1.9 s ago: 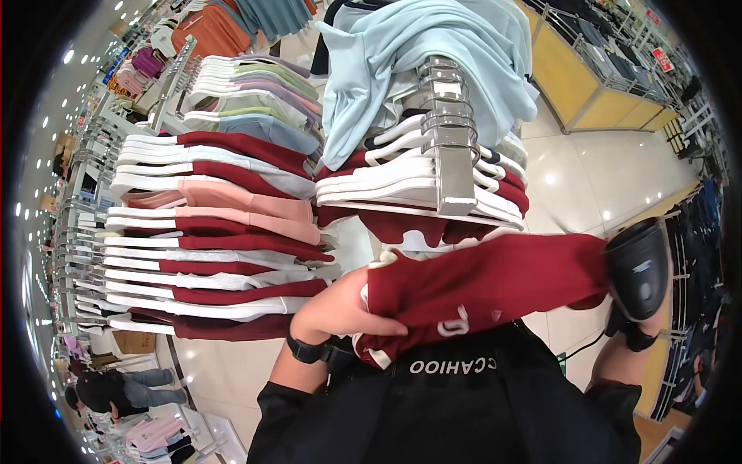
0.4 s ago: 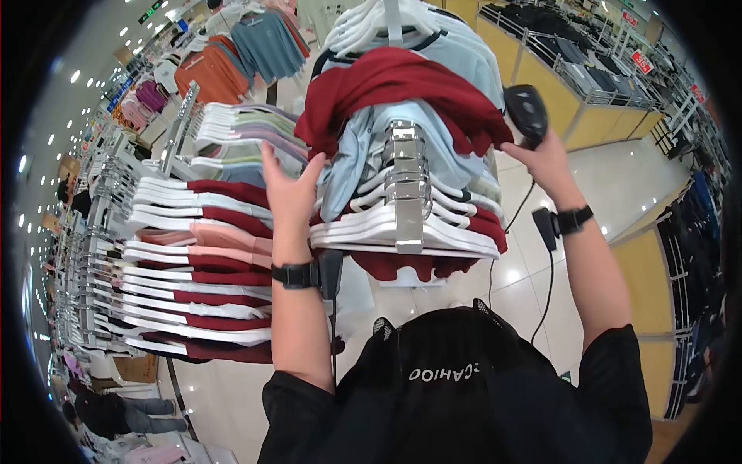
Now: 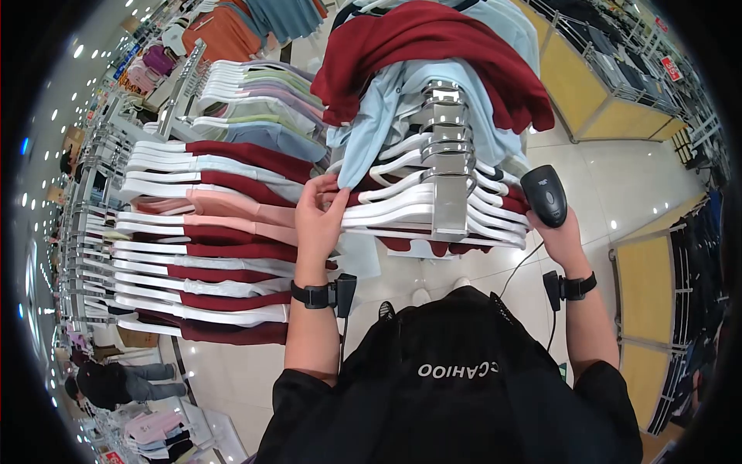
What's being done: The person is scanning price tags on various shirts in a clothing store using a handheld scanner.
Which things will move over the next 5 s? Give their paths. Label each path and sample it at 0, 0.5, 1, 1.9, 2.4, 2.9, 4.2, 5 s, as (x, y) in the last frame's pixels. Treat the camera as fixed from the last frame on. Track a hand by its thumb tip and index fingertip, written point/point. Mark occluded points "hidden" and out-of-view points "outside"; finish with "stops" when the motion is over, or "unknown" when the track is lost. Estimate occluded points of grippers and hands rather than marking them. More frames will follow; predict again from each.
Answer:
black handheld barcode scanner: (545, 195) (544, 197) (540, 204) (575, 293) (563, 292) (452, 316) (533, 305) (506, 310)
red shirt with cream trim: (423, 244) (421, 255) (431, 256) (466, 298) (476, 342) (379, 348) (354, 303) (342, 311)
left hand: (344, 184)/(339, 176) (356, 212)/(361, 208) (358, 230)/(363, 233) (428, 268)/(426, 265) (460, 386)/(459, 365) (335, 338)/(346, 333) (363, 265)/(362, 259) (337, 280)/(340, 298)
right hand: (529, 213)/(533, 198) (529, 218)/(531, 203) (528, 227)/(531, 207) (543, 316)/(550, 292) (539, 337)/(512, 288) (469, 343)/(446, 319) (528, 339)/(526, 308) (526, 329)/(520, 313)

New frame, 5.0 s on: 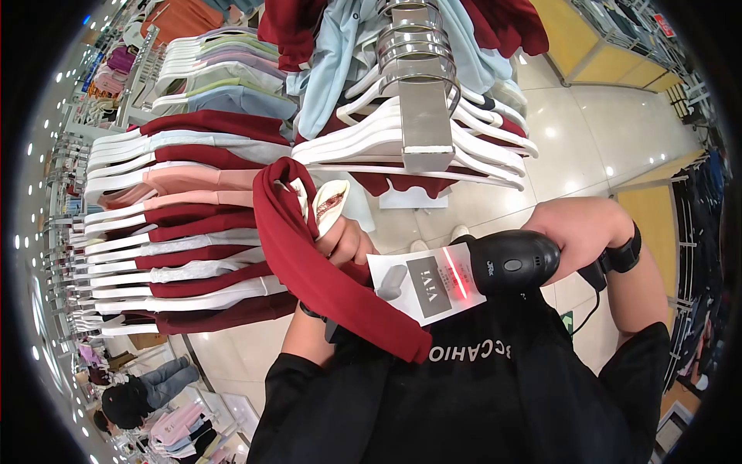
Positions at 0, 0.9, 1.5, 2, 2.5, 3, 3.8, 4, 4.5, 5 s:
black handheld barcode scanner: (512, 262) (545, 274) hidden outside (587, 77) (548, 120) (558, 134) (557, 137) (548, 146) (569, 189)
red shirt with cream trim: (319, 278) (419, 278) (450, 83) outside stops
red shirt with cream trim: (400, 186) (400, 186) (400, 186) (400, 186) (400, 186) (400, 186) (423, 188) (420, 198) (428, 204) (465, 208)
left hand: (306, 243)/(313, 263) (393, 382)/(457, 303) (294, 243)/(173, 99) (313, 9)/(295, 2) (273, 87)/(266, 98) (299, 111)/(296, 100) (343, 131)/(342, 128) (337, 136)/(340, 137) (350, 187)/(355, 186) (388, 200)/(391, 206)
right hand: (538, 285)/(529, 265) (527, 296)/(529, 236) unknown

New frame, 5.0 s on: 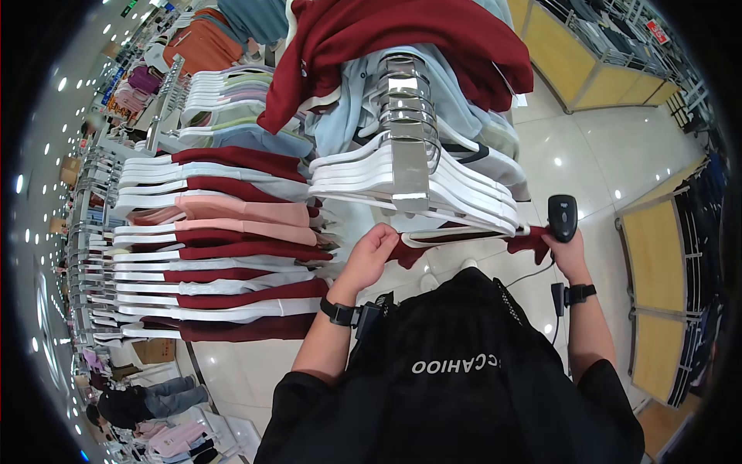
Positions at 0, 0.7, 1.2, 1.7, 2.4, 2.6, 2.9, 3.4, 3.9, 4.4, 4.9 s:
black handheld barcode scanner: (562, 217) (599, 278) (507, 276) (454, 279) (469, 251) (516, 252) (548, 263) (516, 286) (512, 292) (484, 283) (530, 269)
red shirt with cream trim: (464, 240) (494, 302) (314, 306) (297, 257) (428, 294) (411, 277) (351, 284) (347, 288) (353, 292) (420, 278) (456, 281)
left hand: (395, 234)/(397, 239) (463, 321)/(482, 292) (233, 240)/(246, 317) (131, 203)/(152, 184) (442, 315)/(445, 262) (427, 295)/(435, 252) (382, 258)/(388, 261) (360, 270)/(376, 274) (373, 281)/(384, 278) (422, 302)/(440, 252) (433, 315)/(439, 250)
right hand: (545, 233)/(550, 226) (526, 309)/(551, 292) (477, 300)/(459, 242) (473, 323)/(433, 287) (462, 311)/(430, 247) (495, 310)/(469, 227) (526, 320)/(505, 273) (540, 313)/(527, 290) (540, 318)/(531, 297) (461, 330)/(455, 256) (507, 298)/(501, 260)

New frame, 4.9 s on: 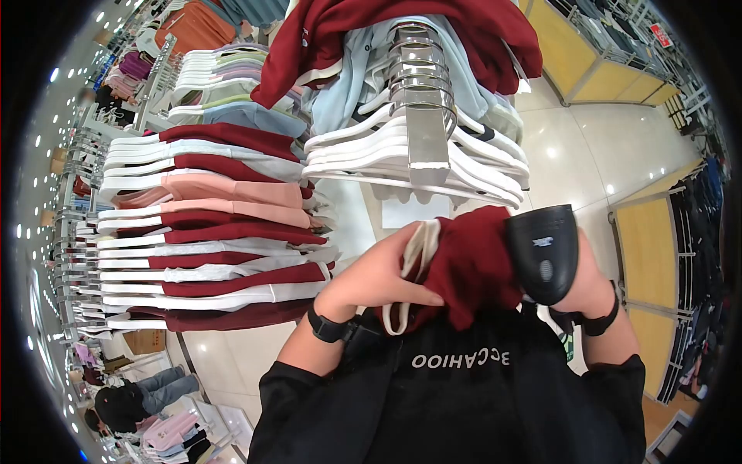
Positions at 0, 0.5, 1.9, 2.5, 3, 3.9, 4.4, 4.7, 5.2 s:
black handheld barcode scanner: (543, 253) (570, 255) (546, 20) (618, 165) (518, 264) (273, 323) (234, 328) (229, 327) (239, 349)
red shirt with cream trim: (464, 264) (468, 296) outside (328, 23) stops
maroon shirt with white lettering: (238, 318) (238, 318) (238, 318) (238, 318) (238, 318) (238, 318) (191, 334) (189, 335) (200, 321)
left hand: (441, 300)/(446, 231) (380, 328)/(396, 291) (255, 40)/(245, 48) (322, 179)/(296, 153) (346, 315)/(343, 295) (139, 327)/(131, 319) (136, 320)/(137, 310) (133, 314)/(141, 304) (133, 306)/(141, 299)
right hand: (518, 282)/(514, 243) (568, 281)/(569, 251) (531, 36)/(540, 18) (586, 165)/(594, 136) (513, 314)/(495, 267) (266, 325)/(252, 307) (236, 336)/(224, 320) (237, 338)/(220, 322) (237, 347)/(235, 333)

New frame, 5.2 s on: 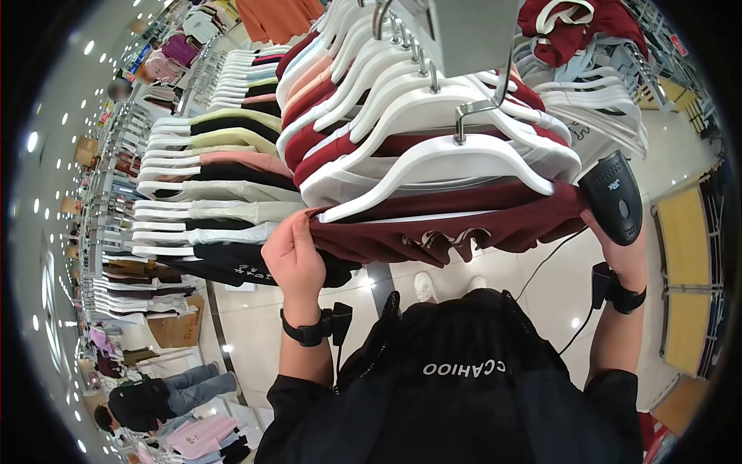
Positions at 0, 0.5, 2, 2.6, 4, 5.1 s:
black handheld barcode scanner: (612, 198) (630, 197) (560, 297) (510, 255) (561, 247) (563, 303)
maroon shirt with white lettering: (446, 232) (478, 240) (491, 291) (545, 346) (408, 297) (390, 278)
left hand: (304, 212)/(314, 205) (316, 237)/(335, 229) (507, 327)/(505, 293) (523, 419)/(552, 369) (369, 284)/(426, 259) (338, 278)/(373, 245)
right hand: (584, 214)/(593, 192) (598, 215)/(610, 190) (532, 325)/(523, 296) (511, 313)/(490, 271) (550, 295)/(530, 232) (566, 338)/(546, 301)

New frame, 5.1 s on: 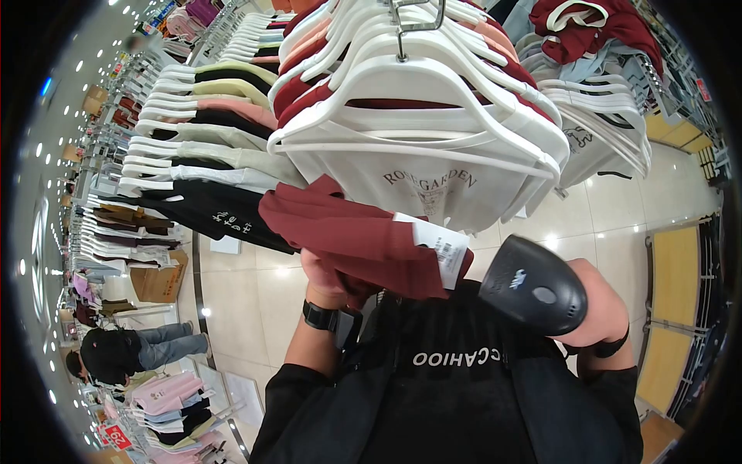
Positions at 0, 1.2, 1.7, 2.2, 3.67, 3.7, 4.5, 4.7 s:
black handheld barcode scanner: (533, 287) hidden (618, 10) outside (602, 134) (602, 135) (603, 239) (623, 229)
maroon shirt with white lettering: (359, 241) (486, 227) outside outside (294, 14) stops
white Rose Garden print shirt: (427, 183) (427, 183) (427, 183) (427, 183) (427, 197) (428, 198) (473, 251) (484, 272)
left hand: (303, 227)/(343, 199) (296, 326)/(323, 271) outside (308, 18)/outside (291, 170)/(304, 163) (293, 171)/(306, 164) (373, 216)/(384, 223) (399, 208)/(406, 225)

